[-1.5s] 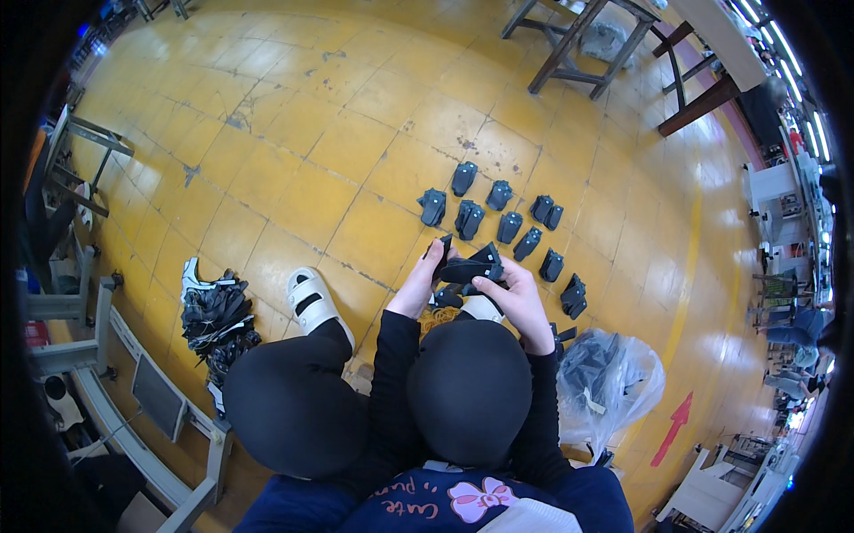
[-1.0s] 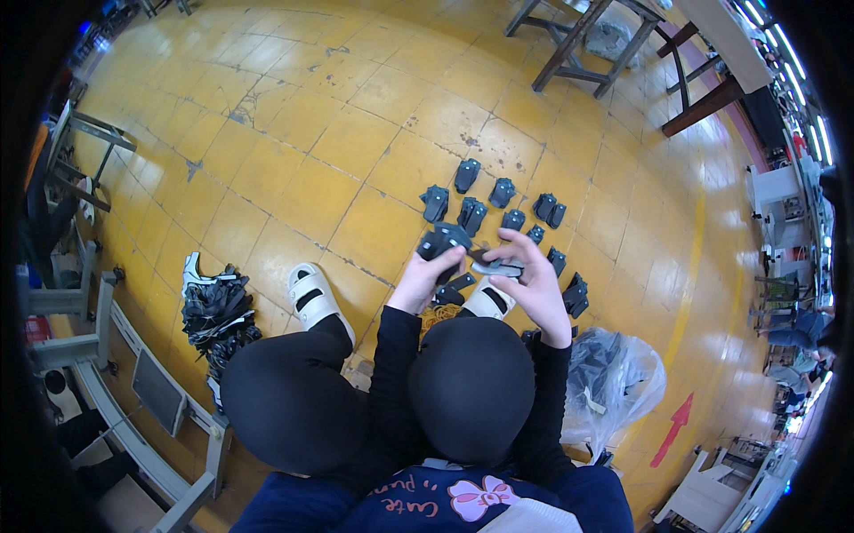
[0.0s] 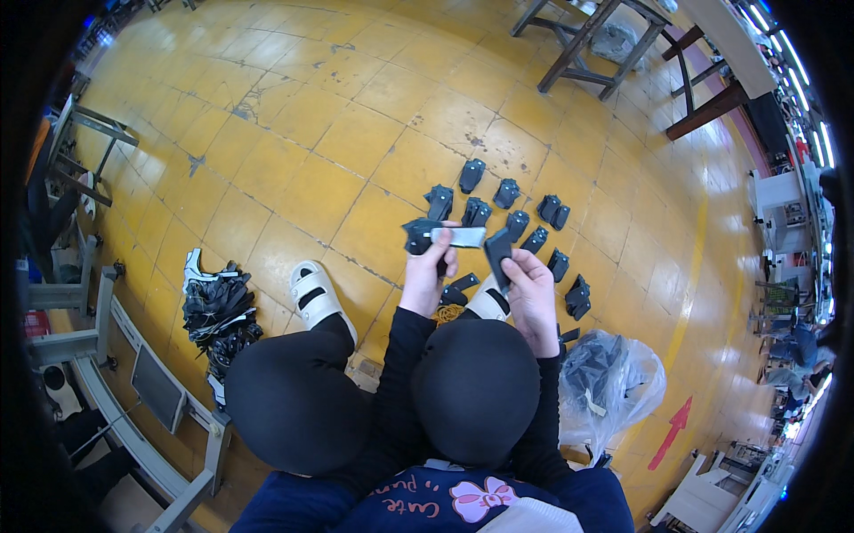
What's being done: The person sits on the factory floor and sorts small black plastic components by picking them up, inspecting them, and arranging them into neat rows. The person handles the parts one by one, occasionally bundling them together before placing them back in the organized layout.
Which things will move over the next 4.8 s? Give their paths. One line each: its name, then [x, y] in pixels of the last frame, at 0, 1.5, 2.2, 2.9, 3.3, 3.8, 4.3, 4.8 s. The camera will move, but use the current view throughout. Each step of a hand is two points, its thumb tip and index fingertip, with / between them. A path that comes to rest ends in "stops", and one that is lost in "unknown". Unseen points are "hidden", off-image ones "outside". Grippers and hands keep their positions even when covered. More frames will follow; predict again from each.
bunch of black pieces: [423, 237] [475, 265] [446, 246] [385, 280] [399, 280] [411, 278] [404, 280] [399, 289]
small bunch of black pieces: hidden hidden hidden [448, 297] [456, 282] hidden hidden hidden
left hand: [446, 231]/[455, 229] [489, 272]/[495, 270] [457, 247]/[462, 239] [385, 259]/[387, 268] [410, 268]/[410, 275] [427, 273]/[421, 264] [414, 269]/[412, 269] [417, 282]/[407, 278]
right hand: [507, 261]/[506, 251] [500, 279]/[499, 279] [477, 261]/[476, 255] [455, 305]/[454, 289] [460, 284]/[465, 276] [466, 272]/[463, 260] [466, 278]/[466, 275] [428, 281]/[422, 261]

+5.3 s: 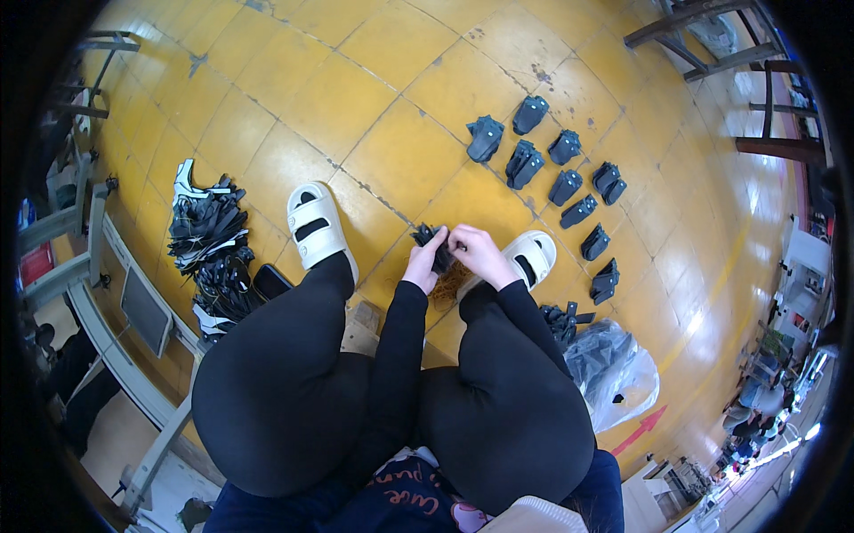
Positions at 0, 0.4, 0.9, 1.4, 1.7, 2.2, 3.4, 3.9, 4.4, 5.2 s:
bunch of black pieces: [431, 245] [420, 232] [429, 224] [418, 216] [413, 216] [442, 211] [454, 233] [441, 229] [441, 229] [420, 197]
narrow black piece with sticker: [469, 250] [469, 250] [469, 250] [469, 250] [474, 247] [484, 240] [498, 229] [468, 204] stops
left hand: [443, 233]/[445, 236] [433, 232]/[432, 219] [445, 229]/[444, 211] [427, 211]/[426, 203] [420, 213]/[420, 203] [446, 215]/[449, 202] [459, 239]/[458, 227] [445, 233]/[444, 221] [444, 230]/[442, 218] [424, 199]/[422, 190]
right hand: [457, 245]/[459, 241] [472, 249]/[475, 241] [470, 248]/[472, 246] [470, 254]/[474, 244] [472, 251]/[472, 249] [491, 240]/[495, 238] [502, 226]/[505, 220] [475, 200]/[474, 194] [485, 189]/[491, 181] [458, 235]/[462, 228]

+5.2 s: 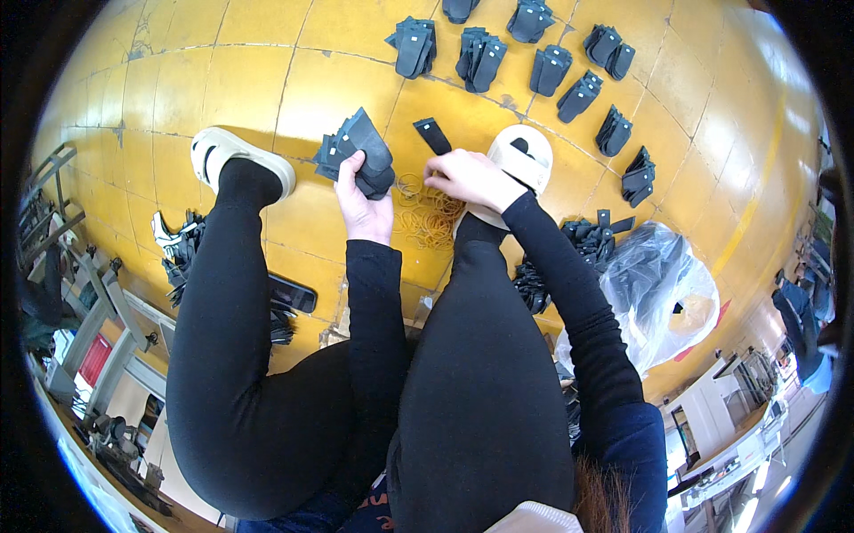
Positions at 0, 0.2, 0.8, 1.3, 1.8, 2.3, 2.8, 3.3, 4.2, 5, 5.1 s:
bunch of black pieces: [356, 152] [377, 154] [384, 151] [391, 153] [397, 154] [397, 154] [399, 154] [398, 155] hidden [399, 161] [399, 161]
narrow black piece with sticker: [432, 137] [433, 134] [466, 100] [539, 66] [481, 68] [476, 70] [487, 68] [486, 61] hidden hidden hidden
stack of black pieces: [480, 60] [480, 60] [480, 60] [480, 60] [480, 60] [480, 60] [480, 60] [480, 60] [479, 55] [481, 84] [481, 84]
left hand: [359, 154]/[358, 142] [380, 156]/[373, 144] [388, 151]/[380, 138] [397, 152]/[388, 137] [404, 154]/[394, 138] stops
right hand: [430, 172]/[433, 160] [440, 147]/[452, 129] [476, 120]/[477, 111] [542, 82]/[543, 77] [492, 85]/[491, 77] [485, 89]/[486, 78] [497, 87]/[500, 76] [475, 78]/[503, 63] [457, 73]/[465, 38] [449, 102]/[464, 68] [448, 102]/[464, 67]

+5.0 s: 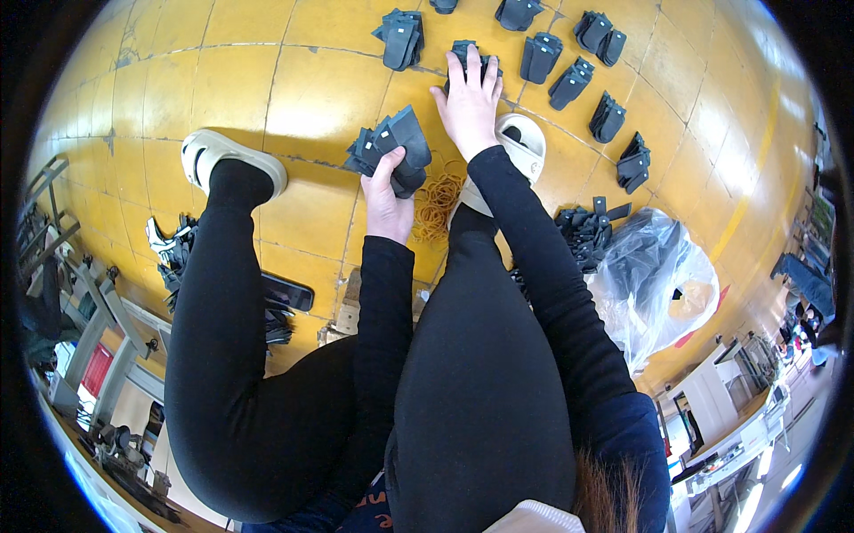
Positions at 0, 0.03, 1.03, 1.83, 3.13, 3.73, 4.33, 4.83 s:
wide black piece with sticker: hidden hidden [442, 131] [473, 116] hidden hidden hidden hidden
narrow black piece with sticker: hidden hidden hidden hidden hidden hidden [518, 109] [613, 117]
left hand: [399, 149]/[389, 135] [399, 150]/[389, 135] [421, 146]/[416, 133] [416, 145]/[411, 128] [410, 146]/[398, 132] [417, 147]/[413, 132] [415, 148]/[402, 137] [415, 148]/[406, 135]
right hand: [439, 89]/[453, 54] [438, 89]/[453, 53] [450, 146]/[449, 136] [480, 125]/[479, 121] [452, 124]/[451, 108] [434, 155]/[437, 123] [527, 119]/[530, 108] [619, 124]/[627, 119]

